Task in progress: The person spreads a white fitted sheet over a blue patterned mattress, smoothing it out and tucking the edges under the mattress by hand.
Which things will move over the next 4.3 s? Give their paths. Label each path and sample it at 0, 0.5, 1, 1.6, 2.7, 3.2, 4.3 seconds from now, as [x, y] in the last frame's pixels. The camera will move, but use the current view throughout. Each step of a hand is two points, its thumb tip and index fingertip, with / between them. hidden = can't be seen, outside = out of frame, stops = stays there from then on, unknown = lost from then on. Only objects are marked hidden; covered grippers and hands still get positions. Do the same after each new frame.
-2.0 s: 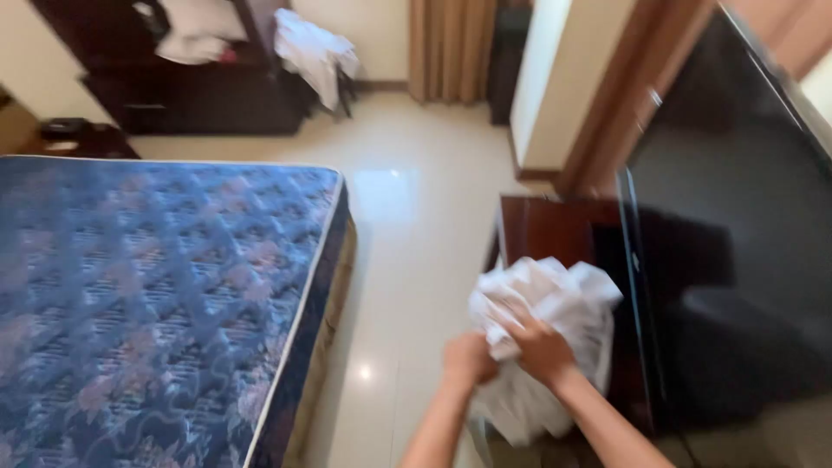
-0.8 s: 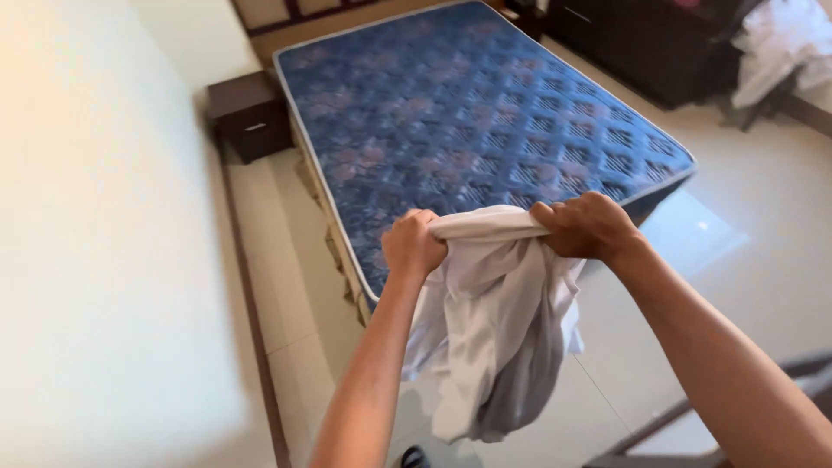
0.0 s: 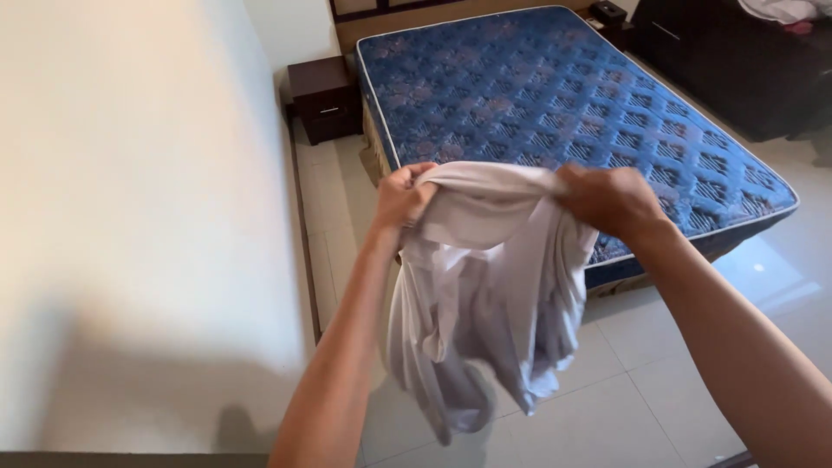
white bed sheet: [491, 286] [445, 349] [480, 320] [478, 352] [498, 313] [514, 284] [512, 235]
left hand: [437, 176]/[437, 167] [480, 228]/[489, 239] [430, 299]/[427, 303] [350, 239]/[352, 229] [484, 316]/[481, 320] [433, 256]/[433, 257] [401, 312]/[396, 309]
right hand: [566, 207]/[548, 195] [502, 269]/[487, 232] [570, 214]/[570, 203] [784, 159]/[786, 157] [658, 117]/[643, 110] [689, 152]/[672, 149] [688, 102]/[672, 98]

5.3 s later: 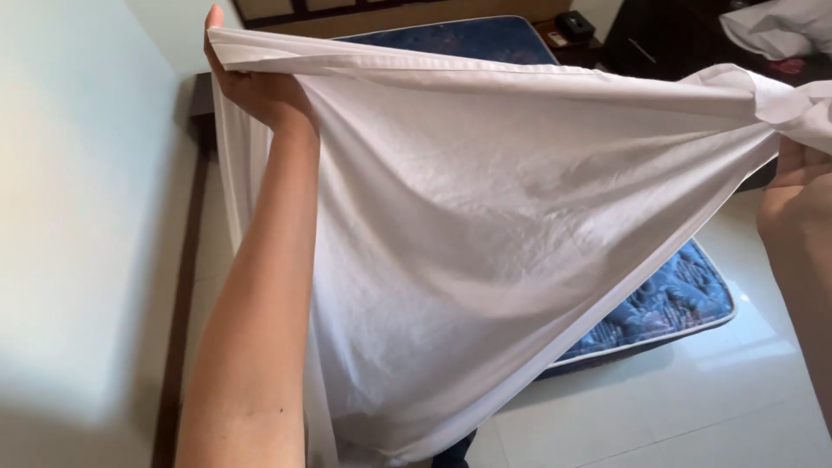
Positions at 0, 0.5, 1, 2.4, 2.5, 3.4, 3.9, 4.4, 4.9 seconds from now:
white bed sheet: [468, 227] [511, 186] [481, 249] [421, 300] stops
left hand: [244, 35]/[213, 9] [358, 7]/outside [420, 130]/[400, 110] [398, 427]/[365, 425] [389, 445]/[354, 444] [221, 441]/[182, 438] [150, 452]/[120, 441] outside/[54, 467] [30, 453]/[6, 428]

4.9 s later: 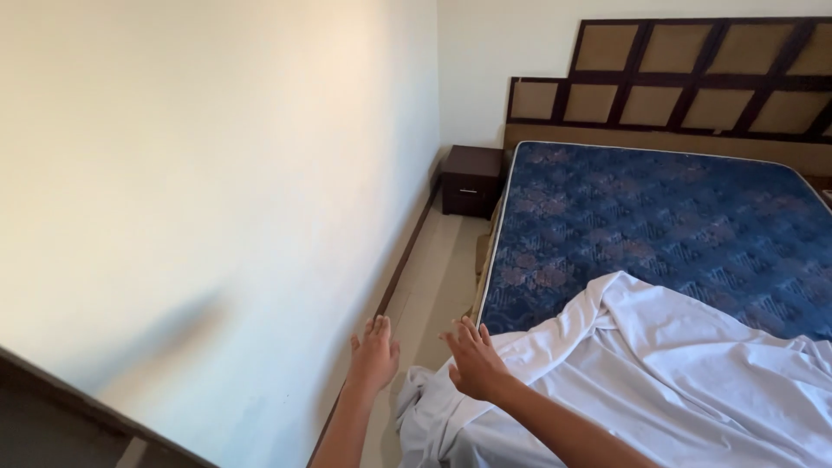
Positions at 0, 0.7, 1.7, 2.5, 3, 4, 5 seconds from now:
left hand: [399, 341]/[388, 318] [428, 311]/[427, 288] [455, 311]/[463, 295] [515, 324]/[530, 317] [521, 343]/[544, 340] [562, 354]/[589, 353] [513, 278]/[535, 276]
right hand: [453, 365]/[447, 329] [497, 343]/[506, 310] [512, 355]/[528, 329] [544, 399]/[577, 386] [533, 413]/[569, 407] [544, 410]/[577, 424] [491, 315]/[514, 320]

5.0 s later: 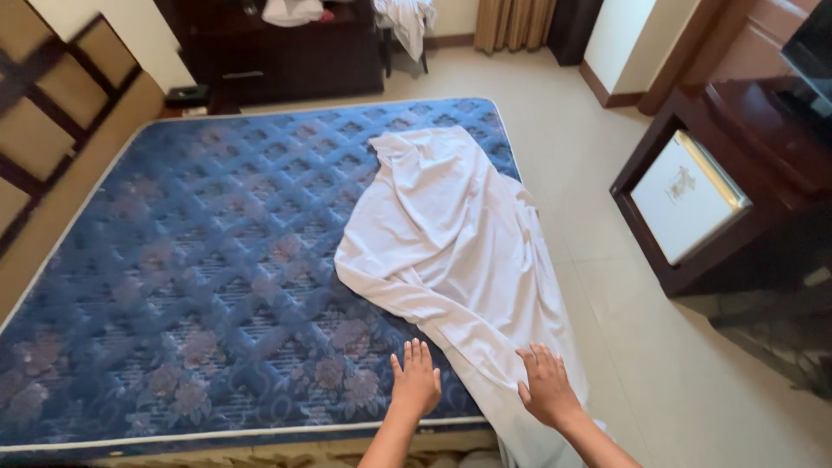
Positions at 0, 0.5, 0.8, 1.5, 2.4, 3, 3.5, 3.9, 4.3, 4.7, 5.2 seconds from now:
white bed sheet: [455, 266] [455, 266] [455, 266] [455, 266] [474, 272] [475, 286] [462, 309] [454, 309] [446, 322] [445, 315] [446, 324]
left hand: [438, 372]/[422, 344] [430, 356]/[420, 332] [403, 342]/[395, 321] [426, 326]/[413, 302] [421, 336]/[419, 309] [415, 330]/[420, 316] [333, 309]/[339, 302] [299, 315]/[300, 307] [357, 369]/[356, 347] [377, 371]/[383, 366] [275, 314]/[284, 309]
right hand: [522, 384]/[523, 351] [516, 379]/[523, 349] [469, 383]/[481, 356] [451, 358]/[468, 336] [457, 356]/[467, 335] [458, 367]/[456, 350] [380, 343]/[385, 341] [333, 349]/[334, 337] [401, 420]/[412, 395] [410, 394]/[415, 381] [308, 331]/[312, 322]

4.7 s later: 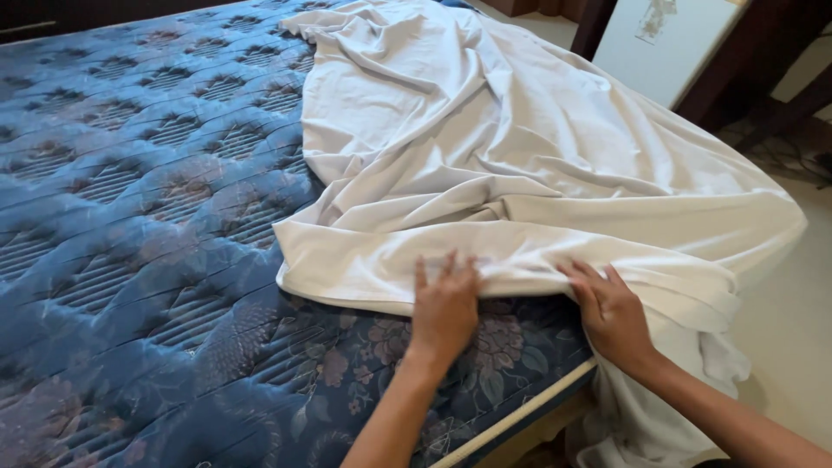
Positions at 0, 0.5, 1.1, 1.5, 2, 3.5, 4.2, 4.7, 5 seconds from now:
white bed sheet: [507, 189] [504, 208] [498, 217] [507, 211] [515, 227] [465, 254] [454, 257] [474, 251] [489, 252]
left hand: [477, 281]/[476, 274] [210, 257]/[227, 247] [315, 253]/[304, 222] [485, 307]/[485, 283] [236, 257]/[245, 240] [255, 424]/[226, 395] [415, 388]/[399, 329] [505, 271]/[506, 241] [480, 227]/[478, 206]
right hand: [572, 283]/[556, 266] [305, 258]/[304, 245] [457, 334]/[451, 285] [610, 322]/[612, 315] [312, 271]/[306, 251] [290, 466]/[277, 402] [546, 282]/[568, 246] [586, 219]/[631, 193] [552, 178]/[587, 151]

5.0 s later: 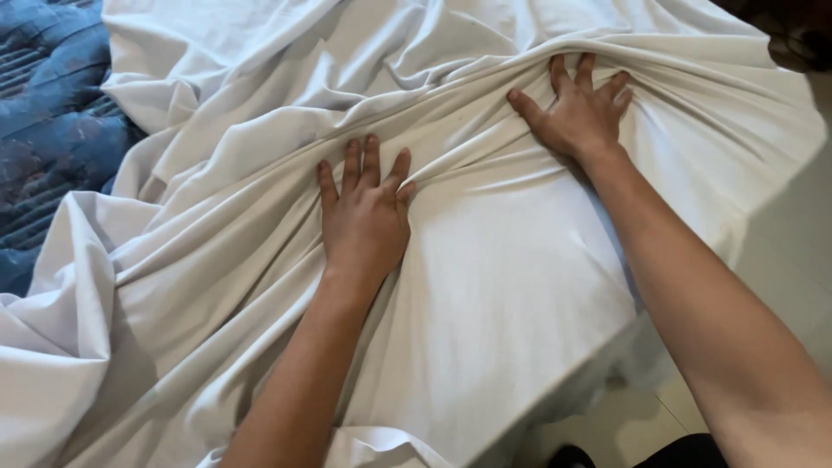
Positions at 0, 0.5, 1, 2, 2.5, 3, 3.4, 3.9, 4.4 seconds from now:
white bed sheet: [429, 208] [424, 205] [405, 227] [401, 242] [409, 252] [392, 252] [420, 238] [400, 291] [392, 319]
left hand: [408, 187]/[405, 152] [397, 177]/[390, 146] [403, 289]/[395, 235] [333, 184]/[333, 155] [472, 327]/[452, 240] [438, 227]/[412, 171] [420, 243]/[415, 196] [322, 431]/[350, 373] outside/[294, 442]
right hand: [508, 100]/[558, 53] [506, 124]/[540, 68] [478, 250]/[512, 171] [446, 166]/[459, 118] [547, 240]/[597, 170] [503, 140]/[510, 78] [514, 150]/[528, 106] [414, 309]/[401, 235] [384, 364]/[377, 314]

